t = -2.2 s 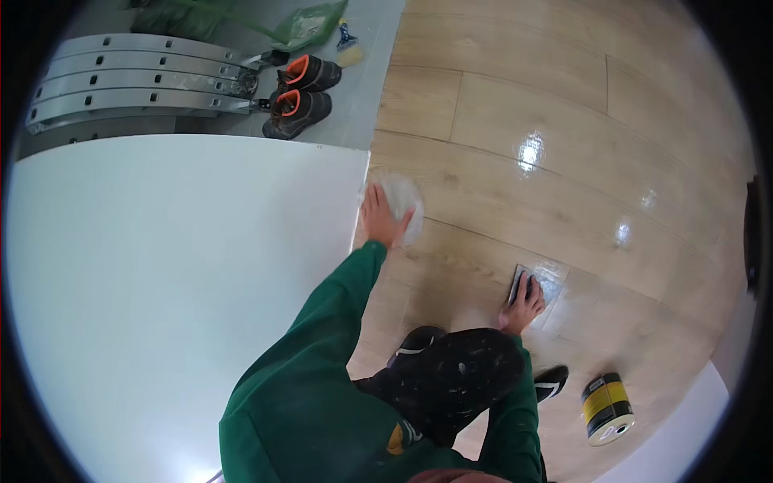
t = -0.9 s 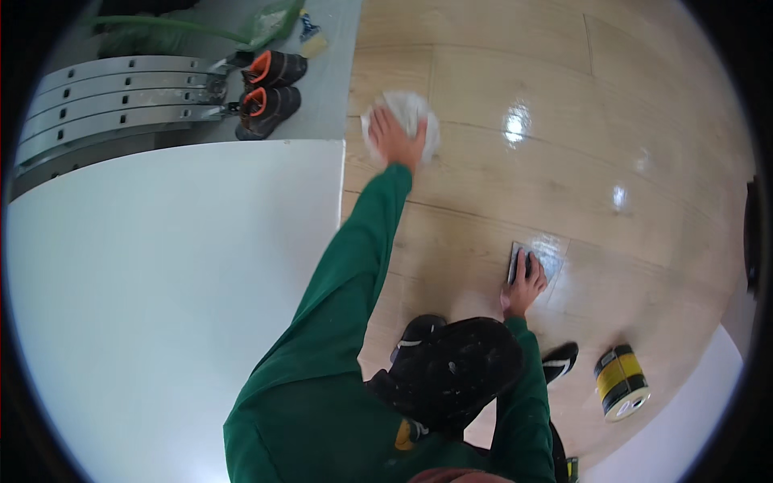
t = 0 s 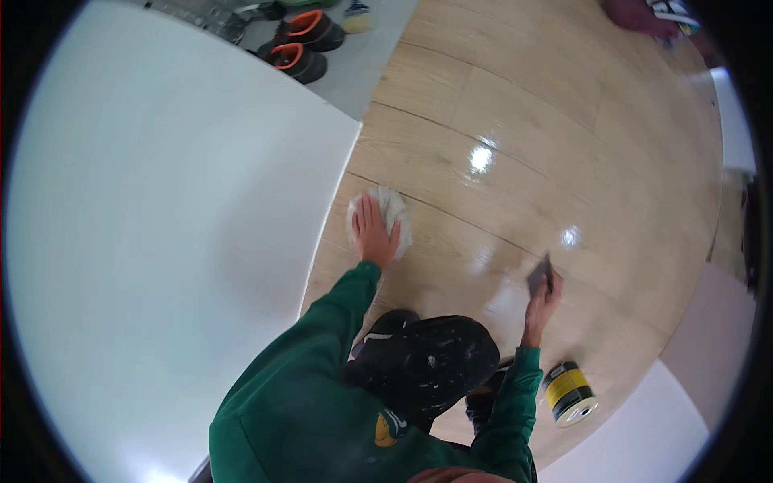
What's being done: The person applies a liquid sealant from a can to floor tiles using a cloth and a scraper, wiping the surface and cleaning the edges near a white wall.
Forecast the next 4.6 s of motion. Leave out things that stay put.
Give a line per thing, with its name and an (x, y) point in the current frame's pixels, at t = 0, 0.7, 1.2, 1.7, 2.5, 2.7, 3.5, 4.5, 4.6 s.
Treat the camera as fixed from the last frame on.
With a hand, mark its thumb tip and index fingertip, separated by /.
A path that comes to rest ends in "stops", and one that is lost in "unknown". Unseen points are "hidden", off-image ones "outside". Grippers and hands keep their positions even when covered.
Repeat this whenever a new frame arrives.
white rag pad: (379, 222) (378, 234) (378, 235) (378, 236) (378, 235) (378, 235) (382, 186) (367, 207) (370, 191)
flat metal scraper: (540, 277) (398, 171) (390, 166) (385, 182) (382, 182) (385, 182) (497, 305) (502, 301) (497, 299)
right hand: (544, 276)/(548, 265) (381, 147)/(396, 144) (373, 148)/(380, 142) (371, 165)/(375, 159) (366, 164)/(371, 161) (369, 165)/(376, 160) (505, 290)/(506, 292) (512, 282)/(510, 288) (510, 279)/(508, 285)

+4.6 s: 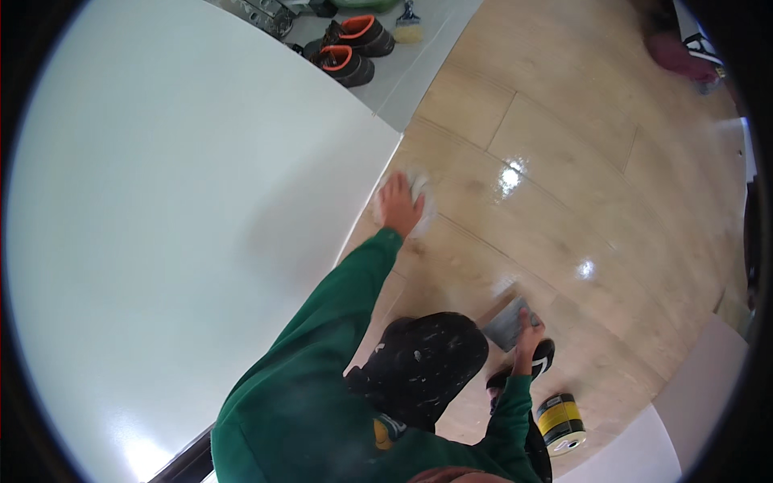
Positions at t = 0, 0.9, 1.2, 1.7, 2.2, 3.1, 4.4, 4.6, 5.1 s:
white rag pad: (406, 202) (423, 169) (423, 179) (398, 242) (409, 188) (489, 279) (298, 354) (316, 362) (309, 386)
flat metal scraper: (508, 324) (511, 323) (516, 322) (515, 323) (513, 320) (638, 447) (553, 444) (551, 450) (502, 449)
left hand: (422, 196)/(400, 172) (436, 176)/(410, 152) (443, 175)/(419, 150) (414, 242)/(394, 216) (424, 186)/(399, 162) (491, 299)/(510, 273) (296, 357)/(290, 341) (313, 360)/(311, 348) (291, 384)/(300, 372)
right hand: (524, 306)/(521, 312) (525, 308)/(521, 315) (530, 307)/(528, 311) (528, 308)/(527, 309) (525, 307)/(523, 309) (639, 410)/(632, 412) (564, 407)/(571, 403) (572, 410)/(579, 407) (513, 404)/(517, 400)

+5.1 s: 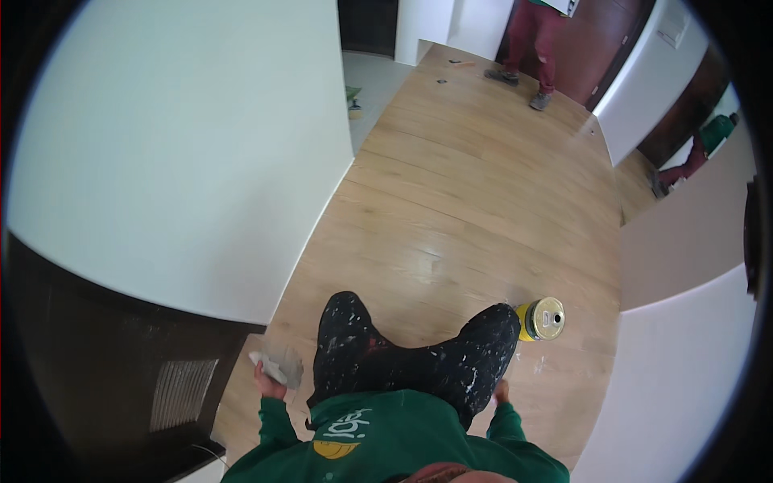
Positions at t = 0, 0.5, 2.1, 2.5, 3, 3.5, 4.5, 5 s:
white rag pad: (278, 366) (295, 308) (317, 308) (545, 327) (552, 385) (542, 389) (554, 360) (535, 247)
flat metal scraper: (497, 388) (466, 432) (468, 434) (468, 434) (468, 434) (468, 434) (468, 434) hidden
large yellow and black sealant can: (540, 320) (540, 320) (540, 375) (562, 411) (546, 433) (546, 437) (562, 410) (566, 370)
left hand: (259, 360)/(269, 349) (317, 307)/(301, 281) (331, 324)/(323, 301) (540, 298)/(562, 303) (541, 363)/(548, 384) (527, 372)/(529, 395) (539, 345)/(548, 359) (520, 231)/(542, 227)
right hand: (487, 378)/(490, 379) (464, 423)/(465, 429) (543, 380)/(560, 364) (557, 438)/(565, 405) (556, 452)/(539, 424) (564, 445)/(540, 422) (572, 431)/(558, 406) (567, 397)/(579, 364)

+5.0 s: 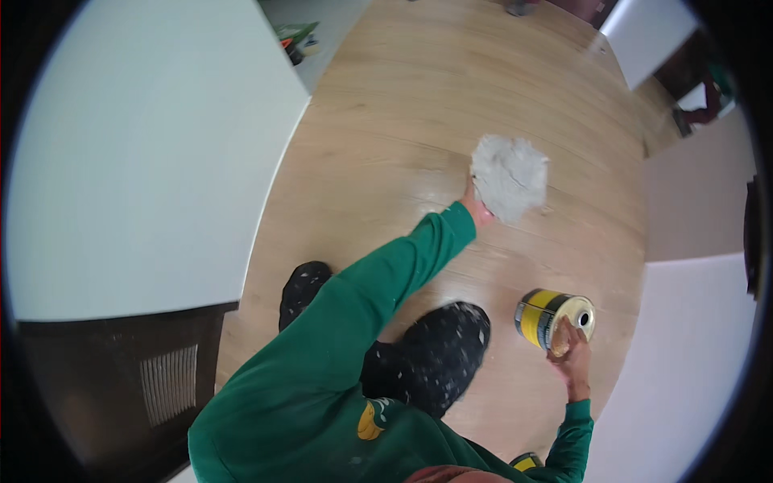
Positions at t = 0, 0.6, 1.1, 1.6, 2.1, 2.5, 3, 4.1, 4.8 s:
white rag pad: (508, 178) (284, 209) (315, 199) (466, 205) (341, 195) (420, 271) (404, 251) (291, 238) (316, 152)
flat metal scraper: hidden hidden hidden hidden hidden hidden hidden (453, 213) (444, 233)
large yellow and black sealant can: (554, 320) (560, 323) (544, 314) (548, 300) (516, 297) stops
left hand: (489, 158)/(517, 153) (268, 204)/(282, 197) (338, 190)/(319, 174) (483, 219)/(486, 193) (363, 190)/(344, 170) (445, 285)/(445, 255) (425, 258)/(423, 232) (310, 225)/(293, 211) (333, 144)/(312, 132)
right hand: (553, 353)/(568, 316) (557, 353)/(576, 322) (550, 344)/(576, 326) (536, 346)/(565, 333) (465, 404)/(488, 401) (470, 397)/(490, 395) (484, 381)/(502, 379) (452, 204)/(460, 203) (445, 225)/(456, 217)

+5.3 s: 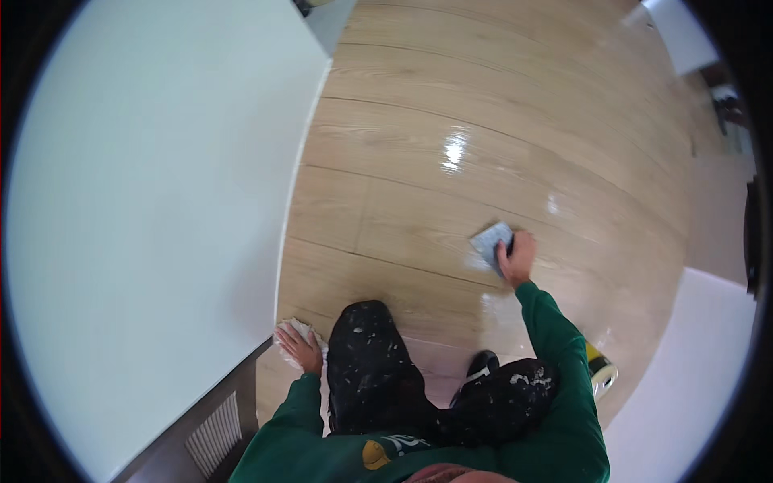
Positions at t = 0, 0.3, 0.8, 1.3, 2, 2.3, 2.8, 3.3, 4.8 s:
white rag pad: (300, 343) (338, 249) (483, 283) (349, 230) (348, 234) stops
flat metal scraper: (493, 245) (529, 261) (553, 319) (537, 180) (515, 170) (520, 182) (527, 154) (527, 144) (527, 194)
left hand: (313, 331)/(288, 321) (363, 243)/(348, 219) (497, 295)/(510, 268) (362, 213)/(337, 200) unknown
right hand: (500, 243)/(512, 241) (538, 265)/(538, 255) (557, 326)/(567, 308) (527, 175)/(548, 163) (506, 188)/(517, 168) (513, 187)/(531, 170) (520, 152)/(527, 134) (520, 148)/(525, 133) (512, 191)/(523, 180)

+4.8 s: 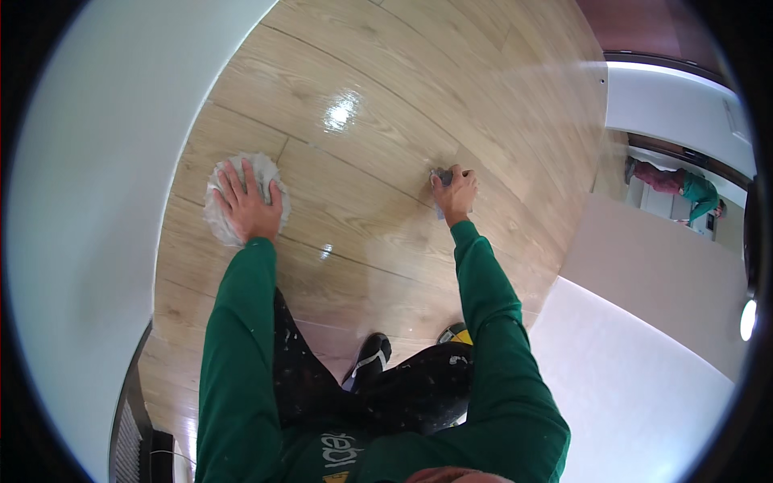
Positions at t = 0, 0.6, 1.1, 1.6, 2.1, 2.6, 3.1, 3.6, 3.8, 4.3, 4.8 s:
flat metal scraper: (443, 187) (436, 172) (436, 170) (398, 154) (396, 167) (451, 161) (441, 151) (409, 117) (322, 109) (276, 57) (302, 44)
right hand: (429, 181)/(443, 173) (428, 173)/(436, 163) (426, 175)/(434, 164) (381, 161)/(389, 148) (383, 168)/(389, 155) (450, 137)/(465, 140) (439, 144)/(452, 138) (397, 100)/(416, 94) (316, 104)/(330, 88) (259, 61)/(272, 45) (280, 33)/(299, 23)

